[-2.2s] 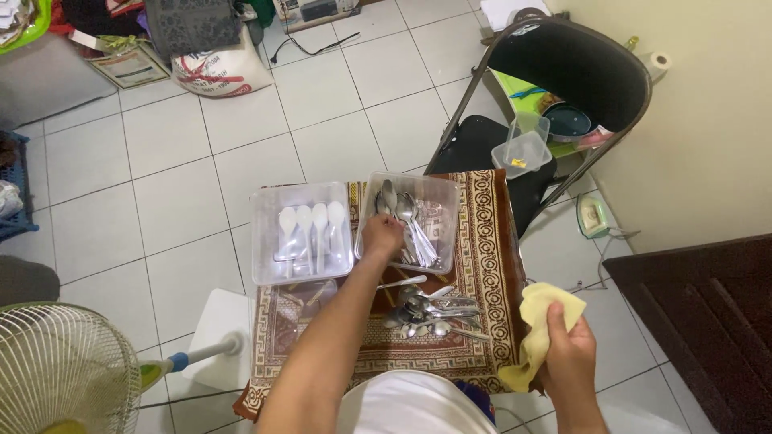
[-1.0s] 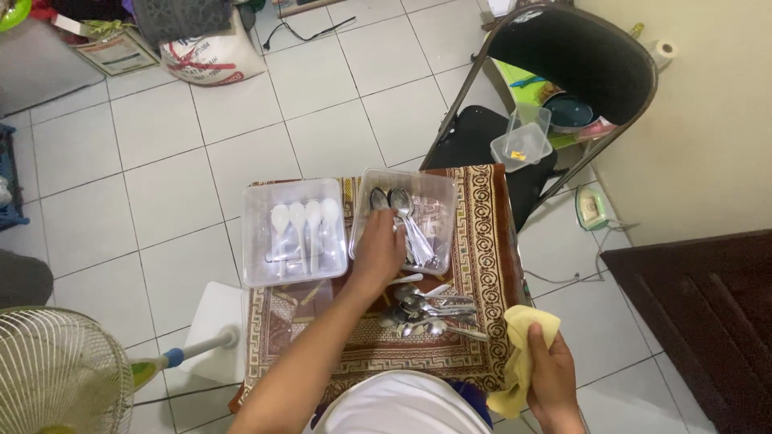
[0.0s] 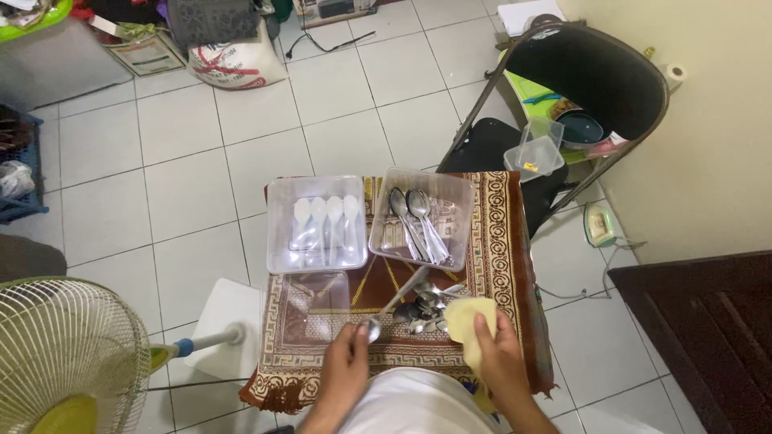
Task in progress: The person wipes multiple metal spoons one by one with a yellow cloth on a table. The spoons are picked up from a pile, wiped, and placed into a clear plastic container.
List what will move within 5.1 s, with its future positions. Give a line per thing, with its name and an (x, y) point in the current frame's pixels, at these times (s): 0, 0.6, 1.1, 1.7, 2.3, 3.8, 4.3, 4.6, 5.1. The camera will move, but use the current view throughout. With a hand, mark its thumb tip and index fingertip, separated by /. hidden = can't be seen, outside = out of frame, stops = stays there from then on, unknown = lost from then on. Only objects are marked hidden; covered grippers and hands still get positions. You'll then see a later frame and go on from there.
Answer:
yellow cloth: (467, 325) (443, 297) (437, 310) (466, 304) (451, 334) (425, 316) (474, 315) (419, 322) (436, 316)
metal spoon: (393, 304) (418, 328) (427, 341) (433, 338) (404, 313) hidden (421, 324) hidden hidden
left hand: (365, 337)/(375, 335) (410, 352)/(419, 364) (413, 362)/(427, 370) (409, 365)/(412, 382) (363, 310)/(377, 316) (414, 346)/(419, 358) (390, 335)/(396, 354) (416, 352)/(421, 373) (421, 360)/(415, 383)
right hand: (481, 319)/(482, 306) (455, 283)/(450, 276) (449, 297)/(445, 292) (476, 288)/(466, 285) (462, 319)/(457, 314) (430, 309)/(433, 299) (483, 299)/(487, 282) (422, 313)/(428, 288) (434, 319)/(437, 299)

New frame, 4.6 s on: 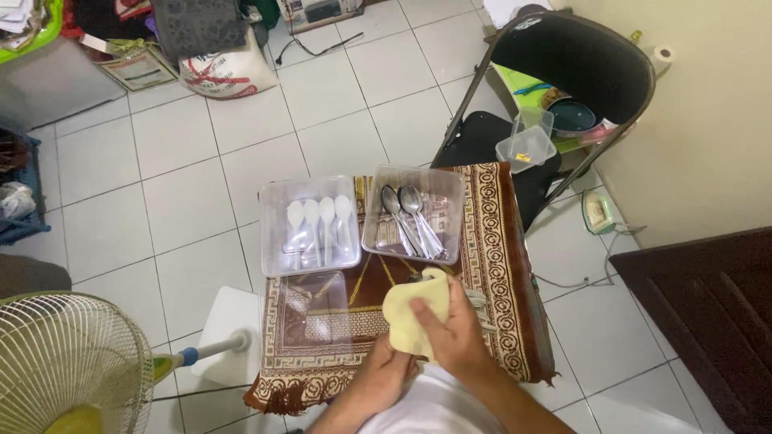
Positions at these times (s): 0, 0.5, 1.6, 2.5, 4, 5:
yellow cloth: (413, 313) (430, 308) (435, 303) (444, 303) (467, 342) (473, 310)
metal spoon: hidden hidden (419, 326) (423, 331) (417, 349) (429, 329)
left hand: (414, 345)/(418, 365) (418, 352)/(413, 375) (423, 337)/(422, 350) (417, 346)/(417, 357) (383, 353)/(373, 368) (400, 351)/(406, 362)
right hand: (415, 305)/(421, 280) (428, 311)/(431, 291) (443, 292)/(443, 309) (452, 291)/(448, 283) (476, 338)/(472, 337) (479, 295)/(468, 296)

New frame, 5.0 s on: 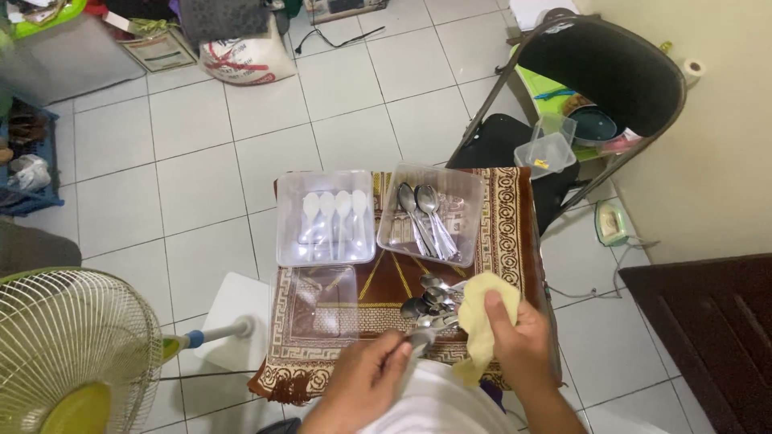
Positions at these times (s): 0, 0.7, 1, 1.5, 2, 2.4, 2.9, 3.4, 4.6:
yellow cloth: (484, 313) (439, 352) (447, 336) (451, 312) (605, 260) (583, 297) (562, 317) (545, 332) (439, 327)
metal spoon: (439, 330) (375, 307) (368, 324) (404, 304) (437, 284) (427, 210) (427, 214) (430, 207) hidden
left hand: (409, 351)/(414, 363) (344, 290)/(367, 299) (362, 297)/(372, 296) (423, 345)/(432, 347) (428, 300)/(433, 303) (434, 217)/(434, 220) (426, 229)/(425, 238) (437, 212)/(431, 216) (428, 315)/(433, 311)
right hand: (491, 299)/(479, 300) (445, 344)/(441, 336) (455, 334)/(465, 306) (457, 307)/(457, 304) (626, 252)/(617, 246) (601, 286)/(583, 288) (578, 303)/(562, 311) (560, 313)/(555, 310) (441, 323)/(434, 307)

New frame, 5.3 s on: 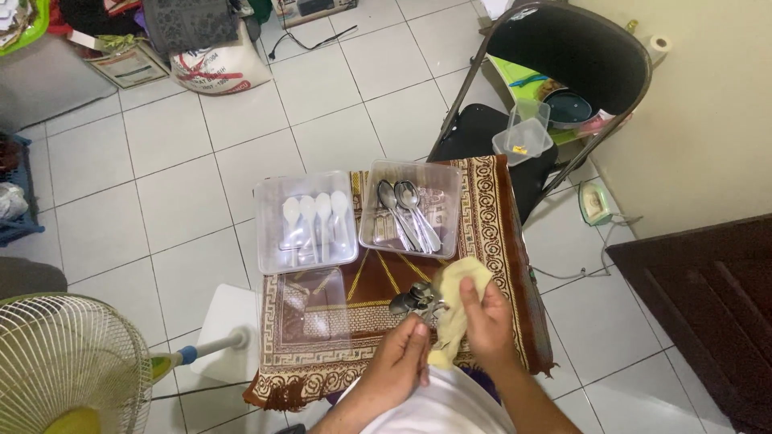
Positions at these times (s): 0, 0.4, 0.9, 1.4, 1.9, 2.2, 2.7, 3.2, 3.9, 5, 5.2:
yellow cloth: (457, 303) (463, 321) (451, 312) (452, 309) (434, 305) (445, 307) (451, 292) (449, 283) (429, 275) (448, 295) (443, 276)
metal spoon: (434, 311) (417, 285) (438, 292) (418, 281) (402, 277) (419, 275) (432, 293) (441, 301) (440, 299) (449, 313) (442, 302)
left hand: (423, 327)/(427, 350) (407, 318)/(413, 336) (430, 330)/(428, 343) (420, 315)/(425, 323) (419, 309)/(425, 304) (405, 307)/(429, 319) (422, 326)/(430, 343) (431, 332)/(432, 349) (433, 336)/(434, 346) (441, 342)/(434, 356) (432, 337)/(433, 348)
right hand: (467, 284)/(456, 282) (483, 280)/(469, 263) (472, 288)/(474, 279) (443, 310)/(462, 284) (480, 296)/(496, 284) (449, 306)/(449, 300) (474, 293)/(466, 280) (459, 327)/(455, 294) (447, 311)/(446, 287) (473, 290)/(464, 294) (452, 305)/(460, 275)

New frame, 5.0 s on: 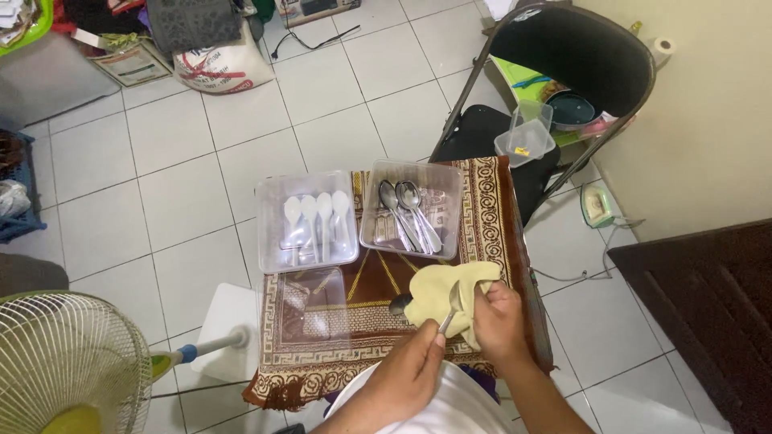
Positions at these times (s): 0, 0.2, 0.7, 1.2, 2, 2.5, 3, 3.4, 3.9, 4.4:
yellow cloth: (449, 295) (444, 276) (423, 298) (424, 298) (425, 356) (487, 283) (443, 288) (426, 302) (441, 312) (456, 300)
metal spoon: (450, 313) (443, 303) (435, 305) (437, 303) (407, 332) (399, 276) (445, 304) (443, 307) (408, 314) (365, 322)
left hand: (442, 342)/(435, 357) (432, 338)/(434, 349) (427, 336)/(428, 350) (432, 337)/(431, 354) (370, 300)/(358, 318) (368, 320)/(380, 323) (412, 341)/(416, 353) (410, 344)/(409, 361) (359, 316)/(371, 319) (355, 303)/(368, 320)
right hand: (474, 291)/(465, 295) (453, 306)/(461, 276) (441, 313)/(437, 306) (446, 306)/(436, 305) (441, 366)/(433, 363) (499, 298)/(497, 284) (464, 287)/(454, 287) (447, 309)/(441, 311) (462, 318)/(455, 323) (471, 314)/(468, 311)

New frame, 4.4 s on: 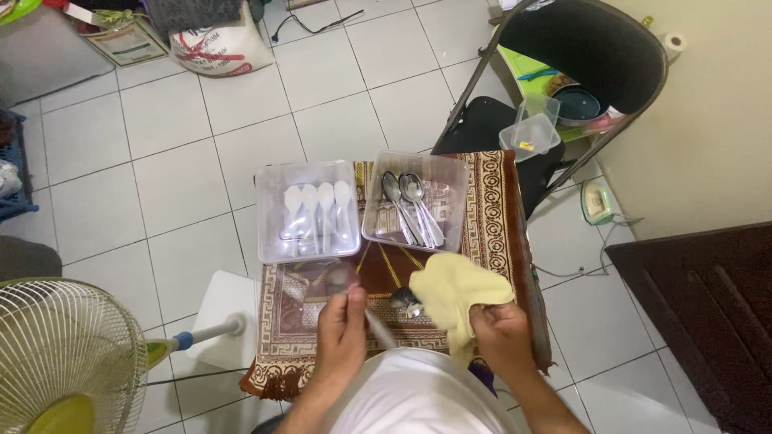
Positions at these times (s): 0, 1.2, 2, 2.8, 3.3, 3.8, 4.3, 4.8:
yellow cloth: (458, 295) (478, 287) (567, 287) (554, 304) (537, 321) (484, 305) (437, 292) (451, 296)
metal spoon: (368, 316) (450, 320) (414, 201) (423, 202) (423, 202) (423, 202) hidden hidden
metal spoon: hidden hidden hidden hidden (442, 283) (450, 268) (456, 286) (420, 305)
left hand: (358, 297)/(371, 314) (428, 344)/(427, 352) (423, 217)/(422, 223) (427, 213)/(419, 225) (412, 275)/(407, 274) (404, 288)/(404, 284) (410, 335)/(413, 348) (376, 325)/(373, 341)
right hand: (474, 310)/(470, 307) (486, 290)/(484, 287) (599, 286)/(585, 319) (584, 298)/(567, 307) (560, 319)/(550, 324) (495, 319)/(496, 315) (455, 299)/(451, 303) (471, 297)/(467, 293)

